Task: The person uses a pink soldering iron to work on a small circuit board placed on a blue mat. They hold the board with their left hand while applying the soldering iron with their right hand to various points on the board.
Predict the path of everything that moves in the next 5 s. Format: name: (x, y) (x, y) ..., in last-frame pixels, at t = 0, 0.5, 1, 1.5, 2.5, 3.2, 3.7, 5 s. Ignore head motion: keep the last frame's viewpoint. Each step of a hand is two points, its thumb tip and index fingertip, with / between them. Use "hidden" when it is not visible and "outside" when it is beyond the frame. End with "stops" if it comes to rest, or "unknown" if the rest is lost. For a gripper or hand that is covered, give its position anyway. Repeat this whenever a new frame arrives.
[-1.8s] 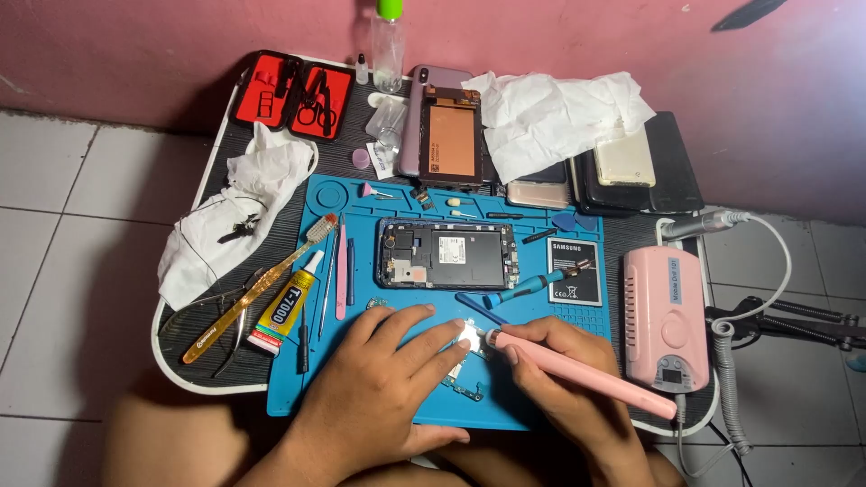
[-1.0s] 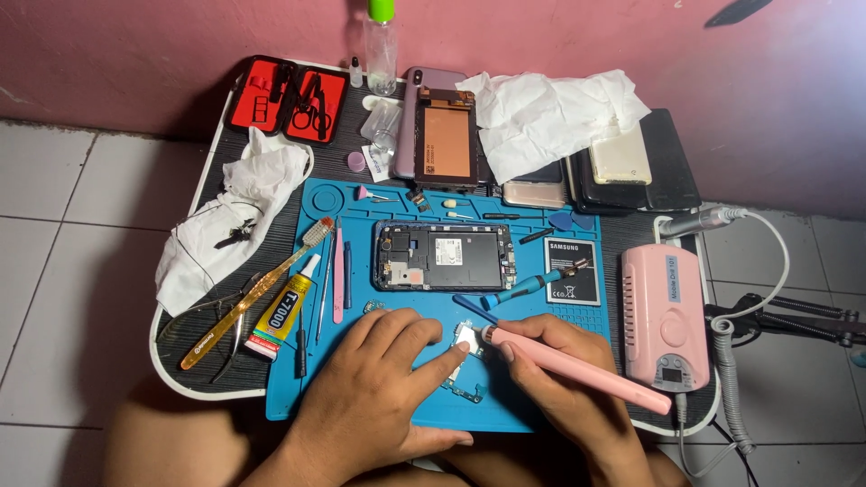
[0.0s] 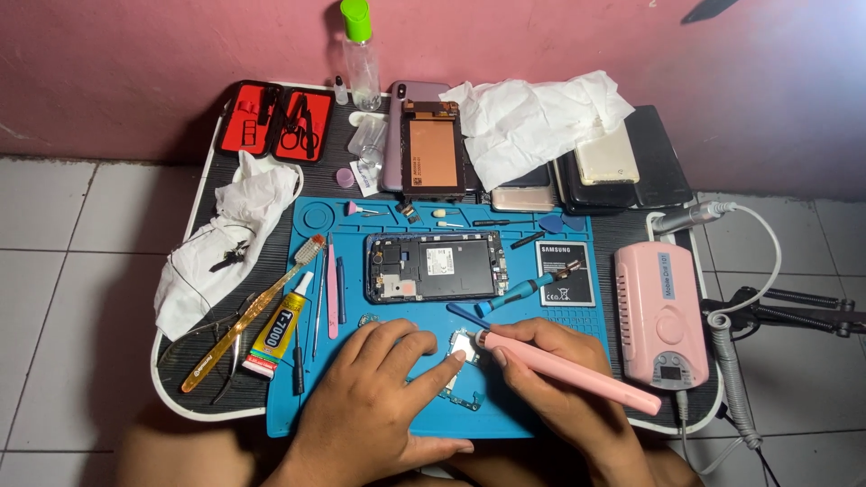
pink pen-shaped soldering/rotary tool: (568, 372) (569, 374) (568, 373) (566, 370) (561, 370) (561, 371) (566, 369) (629, 400)
small phone circuit board: (459, 360) (457, 361) (458, 361) (458, 360) (457, 362) (456, 362) (457, 362) (454, 386)
left hand: (479, 445)/(458, 357) (478, 443)/(458, 360) (481, 445)/(458, 358) (480, 444)/(457, 360) (479, 447)/(458, 361) (479, 448)/(457, 362) (479, 449)/(458, 360) (455, 429)/(446, 350)
right hand: (499, 353)/(492, 338) (496, 355)/(489, 339) (498, 355)/(489, 338) (498, 352)/(488, 334) (493, 355)/(484, 333) (494, 356)/(486, 335) (496, 351)/(488, 333) (573, 372)/(543, 334)

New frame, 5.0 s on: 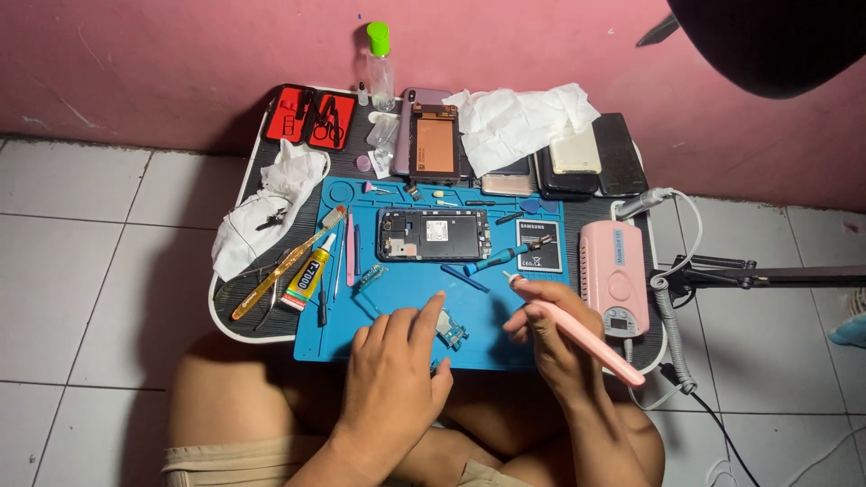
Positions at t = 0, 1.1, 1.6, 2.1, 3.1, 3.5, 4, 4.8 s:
pink pen-shaped soldering/rotary tool: (578, 331) (532, 366) (568, 389) (545, 371) (536, 358) stops
left hand: (444, 362)/(440, 296) (465, 356)/(447, 279) (436, 355)/(477, 287) (438, 343)/(445, 286) (437, 335)/(439, 285) stops
right hand: (534, 307)/(517, 287) (483, 329)/(503, 315) (537, 372)/(508, 347) (486, 356)/(489, 338) (479, 345)/(475, 331) stops

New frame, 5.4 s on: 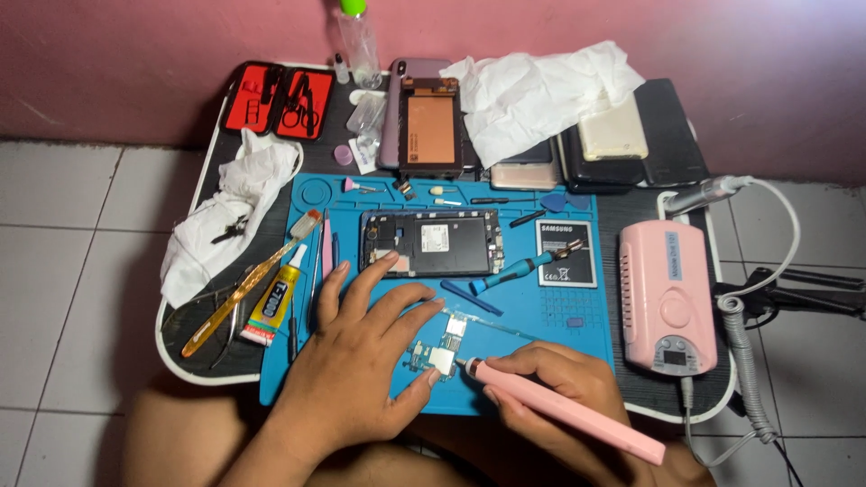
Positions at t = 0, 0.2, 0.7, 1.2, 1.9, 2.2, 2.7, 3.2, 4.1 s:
right hand: (490, 392)/(483, 373) (491, 395)/(482, 373) (487, 394)/(485, 381) stops

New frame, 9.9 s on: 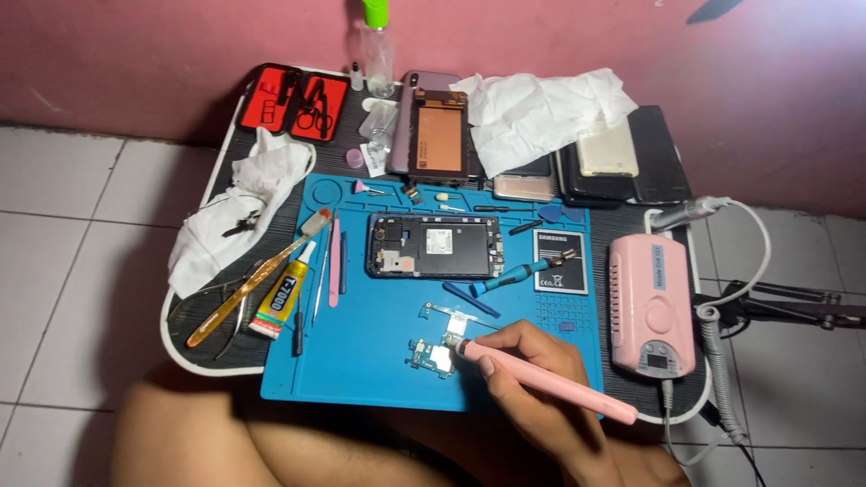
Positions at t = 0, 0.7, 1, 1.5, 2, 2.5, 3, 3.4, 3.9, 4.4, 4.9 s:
pink pen-shaped soldering/rotary tool: (547, 380) (546, 377) (542, 381) (541, 386) (542, 384) (546, 381) (541, 379) (541, 376) (546, 420) (544, 426) (537, 414)
right hand: (483, 358)/(475, 352) (484, 356)/(470, 341) (469, 358)/(468, 349) (469, 361)/(468, 353) (470, 360)/(470, 358) (470, 355)/(469, 355) (467, 353)/(467, 349) (467, 353)/(464, 349) (484, 363)/(489, 352) (483, 367)/(484, 371) (476, 364)/(477, 369)

